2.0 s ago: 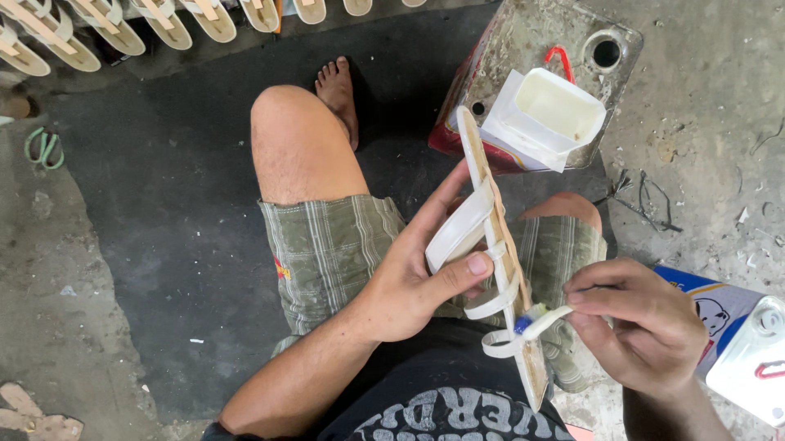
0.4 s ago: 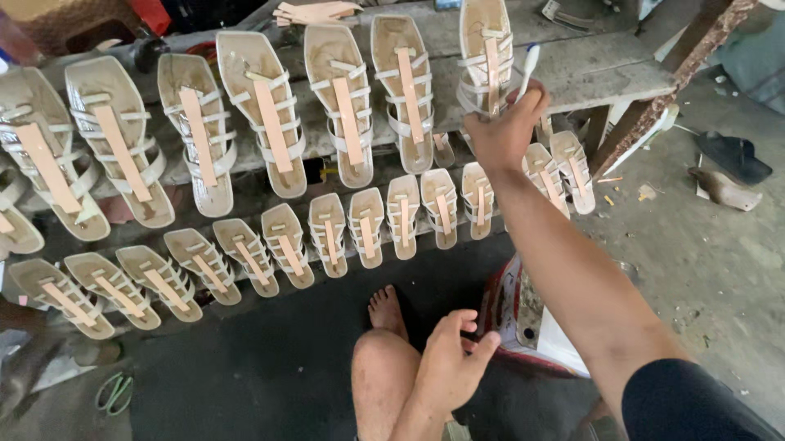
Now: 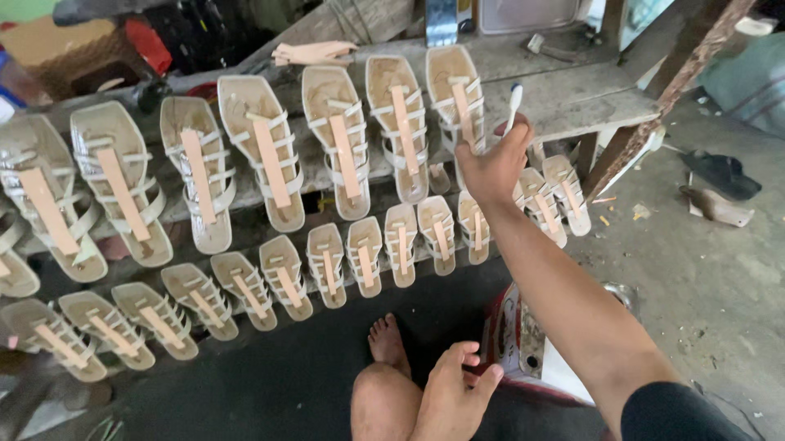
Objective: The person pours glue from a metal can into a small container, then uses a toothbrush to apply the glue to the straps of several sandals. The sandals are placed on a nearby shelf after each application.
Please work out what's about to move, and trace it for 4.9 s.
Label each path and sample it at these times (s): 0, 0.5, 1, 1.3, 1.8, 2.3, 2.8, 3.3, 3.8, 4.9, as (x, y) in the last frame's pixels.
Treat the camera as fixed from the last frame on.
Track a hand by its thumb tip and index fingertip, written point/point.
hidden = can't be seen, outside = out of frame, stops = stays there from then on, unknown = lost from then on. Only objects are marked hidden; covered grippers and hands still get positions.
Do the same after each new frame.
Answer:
white and blue toothbrush: (512, 113) (625, 154) (772, 207) outside outside outside (665, 431) (636, 376) outside outside
white strappy sandal: (457, 108) (452, 127) (452, 127) (452, 127) (452, 127) (452, 127) (452, 127) hidden hidden hidden
left hand: (496, 370)/(472, 347) (486, 367)/(462, 346) (490, 358)/(466, 339) (497, 360)/(476, 329) outside/(545, 361) outside/(552, 429) outside/(519, 435) outside outside outside

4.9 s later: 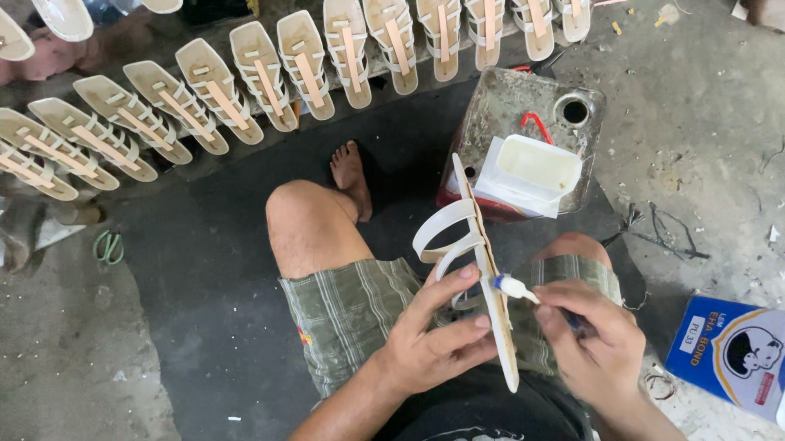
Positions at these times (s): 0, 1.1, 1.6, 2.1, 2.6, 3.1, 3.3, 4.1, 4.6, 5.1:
white and blue toothbrush: (525, 294) (538, 326) (574, 220) (580, 182) (529, 272) (533, 288) (548, 280) (549, 313) (550, 323) (559, 297)
white strappy sandal: (481, 267) (493, 289) (472, 291) (473, 324) (509, 310) (505, 304) (507, 310) (503, 334) (497, 336) (506, 343)
left hand: (505, 348)/(483, 319) (509, 359)/(488, 290) (439, 290)/(449, 243) (418, 267)/(463, 261) (495, 361)/(490, 274) (499, 353)/(494, 257) (497, 347)/(497, 252) (486, 332)/(489, 241) (476, 316)/(480, 234) (481, 323)/(492, 243)
right hand: (543, 310)/(545, 297) (550, 325)/(555, 315) (584, 236)/(585, 222) (594, 195)/(593, 184) (544, 287)/(544, 272) (542, 296)/(551, 284) (556, 284)/(564, 275) (563, 306)/(573, 296) (565, 315)/(574, 303) (581, 296)/(590, 287)

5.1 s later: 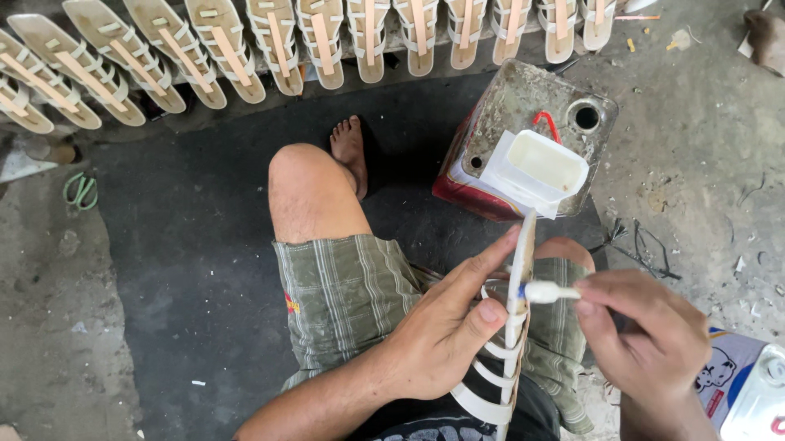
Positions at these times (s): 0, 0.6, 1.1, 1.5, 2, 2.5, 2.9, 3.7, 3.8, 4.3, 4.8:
white and blue toothbrush: (559, 293) (520, 286) (568, 177) (567, 253) (534, 294) (546, 286) (543, 317) (544, 302) (539, 322) (545, 310) (548, 322)
white strappy sandal: (512, 328) (473, 305) (464, 298) (485, 305) (502, 313) (508, 316) (504, 310) (508, 318) (501, 310) (510, 307) (506, 303)
left hand: (493, 305)/(506, 230) (420, 240)/(478, 222) (422, 241)/(457, 231) (464, 272)/(462, 215) (484, 294)/(483, 230) (492, 300)/(487, 236) (481, 287)/(481, 227) (476, 297)/(480, 232) (465, 285)/(471, 221) (501, 339)/(478, 219) (499, 331)/(470, 213)
right hand: (581, 293)/(592, 285) (537, 295)/(539, 283) (581, 184)/(581, 176) (577, 262)/(574, 248) (547, 296)/(555, 284) (561, 293)/(570, 281) (558, 313)/(564, 301) (561, 307)/(569, 293) (558, 317)/(562, 301) (561, 311)/(569, 297) (562, 322)/(570, 306)

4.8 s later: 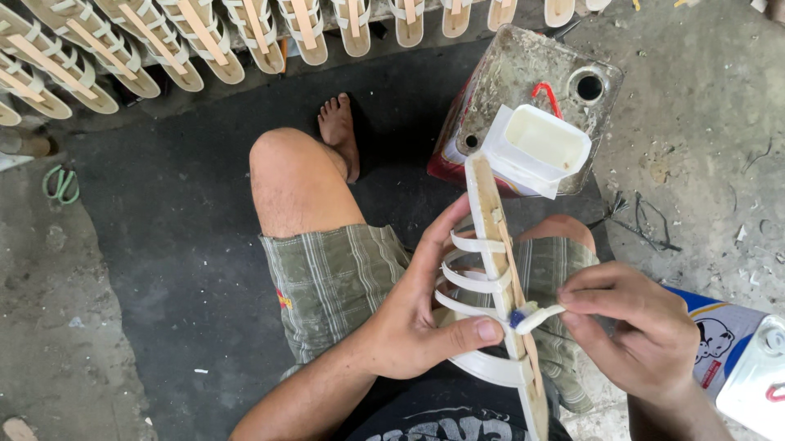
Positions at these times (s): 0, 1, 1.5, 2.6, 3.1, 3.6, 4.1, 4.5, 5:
white and blue toothbrush: (548, 312) (584, 334) (588, 288) (567, 231) (528, 284) (534, 297) (538, 302) (542, 296) (536, 313)
white strappy sandal: (503, 298) (493, 288) (515, 179) (469, 226) (488, 235) (482, 233) (477, 231) stops
left hand: (495, 329)/(463, 199) (479, 305)/(442, 185) (452, 262)/(481, 213) (449, 262)/(475, 245) (473, 290)/(485, 280) (471, 282)/(482, 273) (471, 282)/(479, 270) (473, 282)/(479, 270) (464, 275)/(480, 264)
right hand: (563, 312)/(571, 296) (580, 341)/(576, 311) (529, 299)/(525, 267) (577, 245)/(574, 228) (542, 289)/(549, 276) (552, 294)/(557, 283) (560, 307)/(562, 293) (564, 300)/(573, 289) (555, 321)/(557, 307)

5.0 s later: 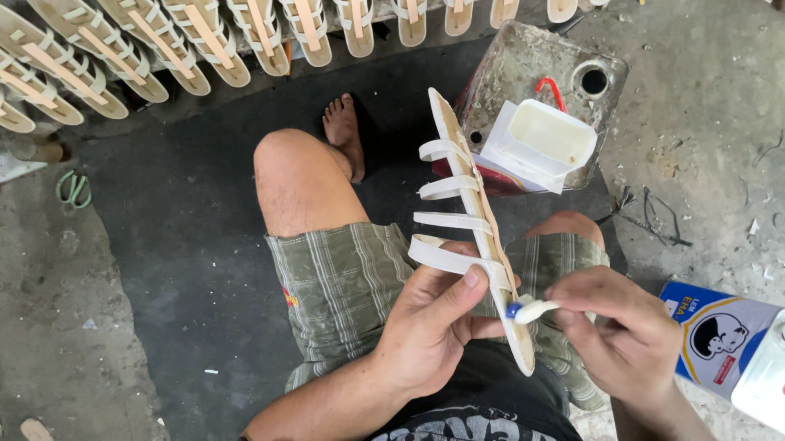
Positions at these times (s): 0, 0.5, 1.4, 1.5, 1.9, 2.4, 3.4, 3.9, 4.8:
white and blue toothbrush: (542, 307) (572, 344) (579, 152) (587, 158) (531, 275) (524, 286) (554, 222) (562, 247) (562, 285)
white strappy sandal: (478, 230) (495, 204) (462, 217) (471, 222) (486, 242) (490, 242) (520, 292) (520, 299) (515, 302)
left hand: (469, 270)/(485, 259) (503, 279)/(508, 250) (475, 243)/(446, 191) (473, 248)/(449, 202) (479, 275)/(479, 274) (484, 271)/(492, 272) (505, 294)/(517, 208) (508, 296)/(512, 193) (503, 285)/(498, 190)
right hand: (562, 316)/(563, 301) (549, 272)/(581, 268) (593, 159)/(588, 147) (604, 176)/(600, 165) (551, 292)/(544, 270) (539, 302)/(541, 285) (565, 239)/(573, 222) (575, 254)/(582, 243) (581, 282)/(592, 270)

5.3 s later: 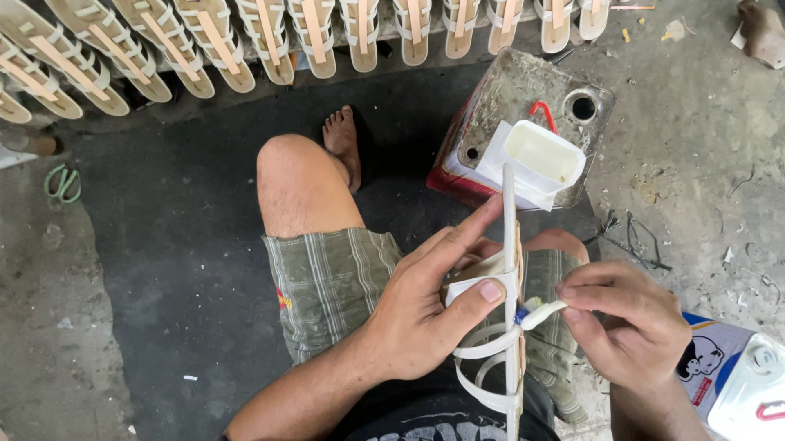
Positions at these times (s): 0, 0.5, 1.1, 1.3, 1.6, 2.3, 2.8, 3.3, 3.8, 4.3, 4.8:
white and blue toothbrush: (548, 310) (554, 317) (572, 169) (567, 170) (590, 218) (536, 328) (542, 311) (544, 332) (541, 332) (544, 348) (640, 380)
white strappy sandal: (508, 306) (511, 307) (463, 319) (456, 319) (477, 317) (493, 307) (499, 311) (496, 306) (497, 304) (491, 298) (487, 306)
left hand: (498, 289)/(494, 199) (501, 293)/(499, 202) (442, 258)/(491, 267) (428, 266)/(474, 270) (452, 285)/(460, 237) (488, 321)/(460, 211) (494, 332)/(468, 216) (495, 331)/(460, 210) (495, 325)/(457, 207) (493, 325)/(452, 202) (472, 304)/(465, 220)
right hand: (563, 301)/(574, 289) (572, 311)/(580, 295) (584, 178)/(583, 170) (579, 176)/(577, 169) (599, 228)/(599, 219) (551, 328)/(554, 314) (561, 314)/(568, 301) (563, 335)/(566, 318) (554, 335)/(559, 318) (561, 349)/(562, 332) (605, 381)/(606, 357)

